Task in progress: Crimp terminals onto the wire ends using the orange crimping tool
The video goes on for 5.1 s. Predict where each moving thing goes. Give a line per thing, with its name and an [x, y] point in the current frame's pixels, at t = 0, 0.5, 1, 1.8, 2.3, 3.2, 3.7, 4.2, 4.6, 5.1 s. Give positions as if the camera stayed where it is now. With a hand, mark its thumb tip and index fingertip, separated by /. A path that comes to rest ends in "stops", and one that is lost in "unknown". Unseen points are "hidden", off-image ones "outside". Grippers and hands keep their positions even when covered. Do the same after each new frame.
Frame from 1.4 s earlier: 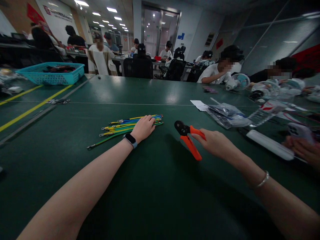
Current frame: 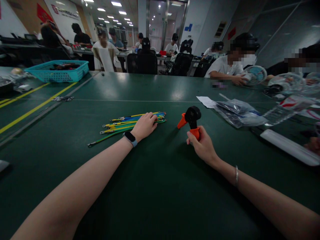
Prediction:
orange crimping tool: [192, 121] [196, 121] [195, 120] [191, 129] [190, 129] [192, 125] [192, 126] stops
left hand: [156, 123]/[156, 122] [157, 123]/[157, 121] [156, 123]/[156, 121] [179, 137]/[181, 126] [177, 136]/[178, 126] [178, 133]/[181, 121] [178, 133]/[181, 120] [178, 133]/[181, 120] [178, 133]/[182, 121] [180, 138]/[185, 126]
right hand: [187, 132]/[191, 133] [189, 130]/[192, 132] [187, 131]/[189, 132] [186, 130]/[188, 138] [186, 131]/[186, 140] [192, 127]/[188, 137] [193, 126]/[187, 137] [193, 126]/[190, 139] [192, 127]/[188, 136] [194, 127]/[192, 140]

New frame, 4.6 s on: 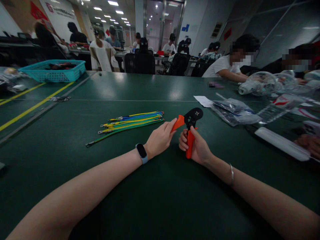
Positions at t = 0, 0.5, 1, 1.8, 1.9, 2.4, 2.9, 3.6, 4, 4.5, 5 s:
left hand: [175, 132]/[179, 119] [178, 137]/[182, 125] [178, 136]/[183, 124] [178, 135]/[181, 124] [178, 134]/[181, 123] [178, 134]/[181, 122] [178, 134]/[180, 123] [178, 135]/[182, 124] [177, 135]/[180, 125] stops
right hand: [189, 125]/[185, 135] [191, 126]/[189, 138] [190, 126]/[187, 137] [190, 125]/[185, 135] [187, 127]/[186, 133] [185, 132]/[186, 133] [183, 129]/[187, 135] [183, 128]/[187, 137] [183, 132]/[187, 138] [185, 133]/[187, 137] [186, 134]/[187, 137]

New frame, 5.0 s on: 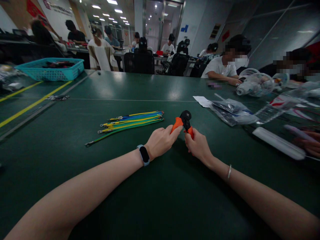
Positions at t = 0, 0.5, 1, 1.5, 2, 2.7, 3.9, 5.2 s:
orange crimping tool: [185, 123] [185, 123] [185, 123] [185, 123] [186, 123] [192, 120] [191, 131] [195, 129]
green wire with ring terminal: [124, 127] [124, 127] [124, 127] [124, 127] [124, 127] [124, 127] [124, 127] [132, 129]
left hand: [175, 134]/[181, 127] [175, 134]/[180, 128] [175, 134]/[179, 130] [175, 135]/[180, 130] [175, 135]/[180, 129] [177, 131]/[177, 119] [175, 135]/[181, 120] [159, 121]/[161, 120]
right hand: [186, 133]/[187, 136] [185, 134]/[187, 136] [182, 132]/[187, 136] [184, 131]/[186, 136] [184, 131]/[185, 136] [188, 131]/[194, 129] unknown

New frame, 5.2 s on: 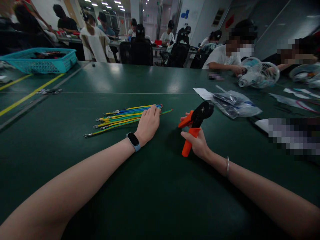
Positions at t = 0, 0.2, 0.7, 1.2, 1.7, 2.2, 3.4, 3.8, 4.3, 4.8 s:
orange crimping tool: [195, 121] [194, 121] [189, 121] [189, 121] [190, 121] [192, 121] [194, 119] stops
green wire with ring terminal: [129, 123] [140, 121] [138, 121] [137, 121] [137, 120] [129, 114] [123, 115] [112, 131] [108, 132] [108, 132]
left hand: [158, 114]/[160, 113] [168, 118]/[172, 114] [166, 118]/[176, 110] [166, 118]/[176, 109] [166, 116]/[177, 108] [169, 110]/[182, 106] [167, 111]/[181, 106] [157, 121]/[160, 121] [149, 114]/[150, 115] [159, 109]/[160, 106]
right hand: [180, 132]/[185, 112] [180, 131]/[184, 113] [176, 132]/[178, 118] [176, 132]/[177, 118] [176, 133]/[178, 116] [178, 134]/[180, 113] [180, 130]/[180, 117] stops

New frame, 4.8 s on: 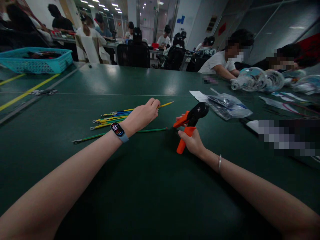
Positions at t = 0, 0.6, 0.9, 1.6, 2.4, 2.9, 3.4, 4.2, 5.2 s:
yellow wire with ring terminal: [134, 109] [136, 109] [134, 109] [134, 108] [134, 102] [151, 119] [149, 124] [110, 139] [110, 139]
left hand: [156, 111]/[157, 108] [170, 111]/[176, 108] [170, 111]/[175, 109] [171, 111]/[176, 111] [174, 110]/[177, 111] [151, 118]/[154, 118] [152, 132]/[147, 125] [148, 123]/[145, 121] [169, 110]/[170, 108]

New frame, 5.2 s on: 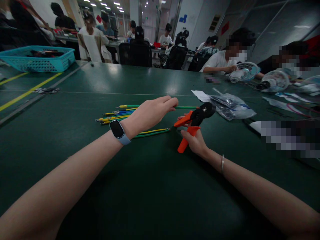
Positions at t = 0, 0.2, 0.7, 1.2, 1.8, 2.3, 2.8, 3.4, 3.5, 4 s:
green wire with yellow sleeve: [177, 107] [182, 105] [182, 108] [182, 110] [185, 120] [190, 119] [191, 119] [187, 113] [187, 113] [179, 112]
left hand: [172, 109]/[173, 107] [175, 108]/[177, 106] [175, 111]/[177, 108] [176, 113]/[176, 111] [180, 125]/[184, 121] [180, 126]/[185, 124] [177, 124]/[184, 123] [175, 117]/[180, 116] [174, 115]/[180, 115] [173, 110]/[177, 113]
right hand: [181, 130]/[180, 117] [180, 130]/[180, 116] [180, 130]/[180, 116] [180, 130]/[179, 119] [180, 129]/[178, 125] [179, 129]/[178, 118] [179, 130]/[177, 124] [178, 130]/[176, 125] [178, 130]/[177, 123] [177, 130]/[177, 118]

